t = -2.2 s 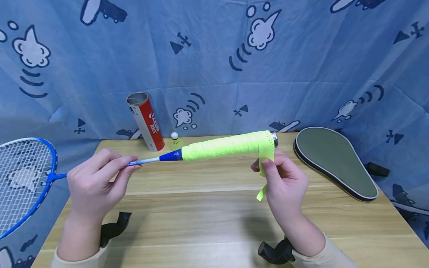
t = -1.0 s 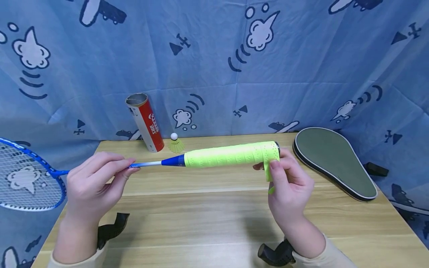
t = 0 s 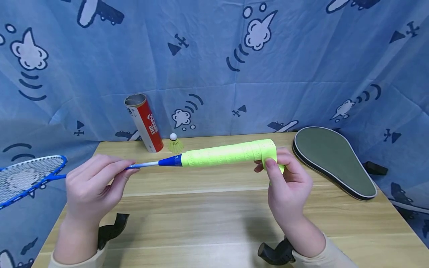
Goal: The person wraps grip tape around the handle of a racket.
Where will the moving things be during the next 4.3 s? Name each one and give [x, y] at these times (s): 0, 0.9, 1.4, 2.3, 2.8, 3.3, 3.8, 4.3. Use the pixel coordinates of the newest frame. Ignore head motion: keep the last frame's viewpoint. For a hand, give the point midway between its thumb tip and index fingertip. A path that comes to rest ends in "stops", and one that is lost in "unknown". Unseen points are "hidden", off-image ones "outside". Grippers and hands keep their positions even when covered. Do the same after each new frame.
neon yellow-green grip tape: [231, 153] [226, 153] [225, 154] [222, 157] [220, 153] [221, 158] [221, 159] [222, 161]
left hand: [142, 168] [140, 165] [143, 168] [141, 168] [140, 169] [144, 172] [146, 176] [149, 178]
right hand: [272, 160] [268, 161] [266, 161] [267, 164] [264, 163] [265, 164] [266, 167] [269, 153]

